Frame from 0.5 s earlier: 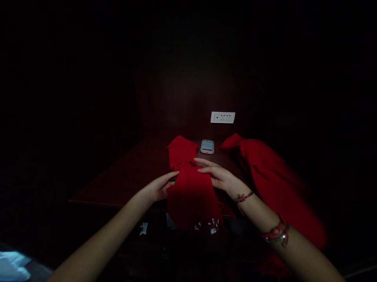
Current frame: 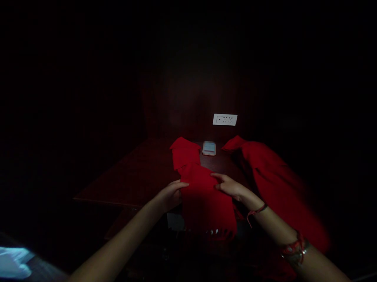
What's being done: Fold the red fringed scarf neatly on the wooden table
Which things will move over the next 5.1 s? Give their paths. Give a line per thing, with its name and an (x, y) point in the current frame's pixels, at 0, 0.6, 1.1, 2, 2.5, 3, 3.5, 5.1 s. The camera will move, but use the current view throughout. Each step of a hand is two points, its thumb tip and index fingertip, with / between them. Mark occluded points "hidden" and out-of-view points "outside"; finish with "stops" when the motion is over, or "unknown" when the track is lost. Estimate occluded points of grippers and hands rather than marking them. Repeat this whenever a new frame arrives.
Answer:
red fringed scarf: (200, 188) (203, 185) (201, 185) (202, 180) (193, 170) (194, 162) (201, 167) (201, 192)
left hand: (190, 186)/(193, 181) (189, 165)/(202, 170) (188, 173)/(192, 171) (188, 177)/(194, 168) unknown
right hand: (216, 188)/(208, 174) (206, 168)/(200, 152) (208, 169)/(204, 154) (210, 172)/(206, 156) (196, 149)/(200, 149) (203, 120)/(204, 123) (230, 150)/(229, 152) (203, 168)/(207, 170)

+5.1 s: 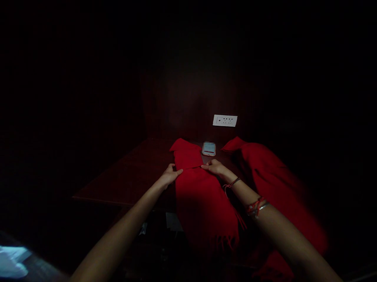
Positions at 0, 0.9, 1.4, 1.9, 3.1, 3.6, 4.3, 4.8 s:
red fringed scarf: (200, 192) (201, 191) (201, 190) (203, 191) (208, 192) (210, 190) (213, 195) (212, 200)
left hand: (182, 170)/(177, 166) (178, 169)/(175, 164) (185, 189)/(180, 174) (186, 190)/(180, 173) (178, 154)/(179, 156) (175, 161)/(176, 159) (180, 160)/(177, 159) (174, 160)/(175, 156)
right hand: (203, 168)/(206, 170) (207, 165)/(208, 169) (218, 183)/(218, 186) (221, 195)/(214, 181) (195, 162)/(191, 154) (194, 180)/(186, 177) (189, 176)/(188, 180) (189, 183)/(185, 185)

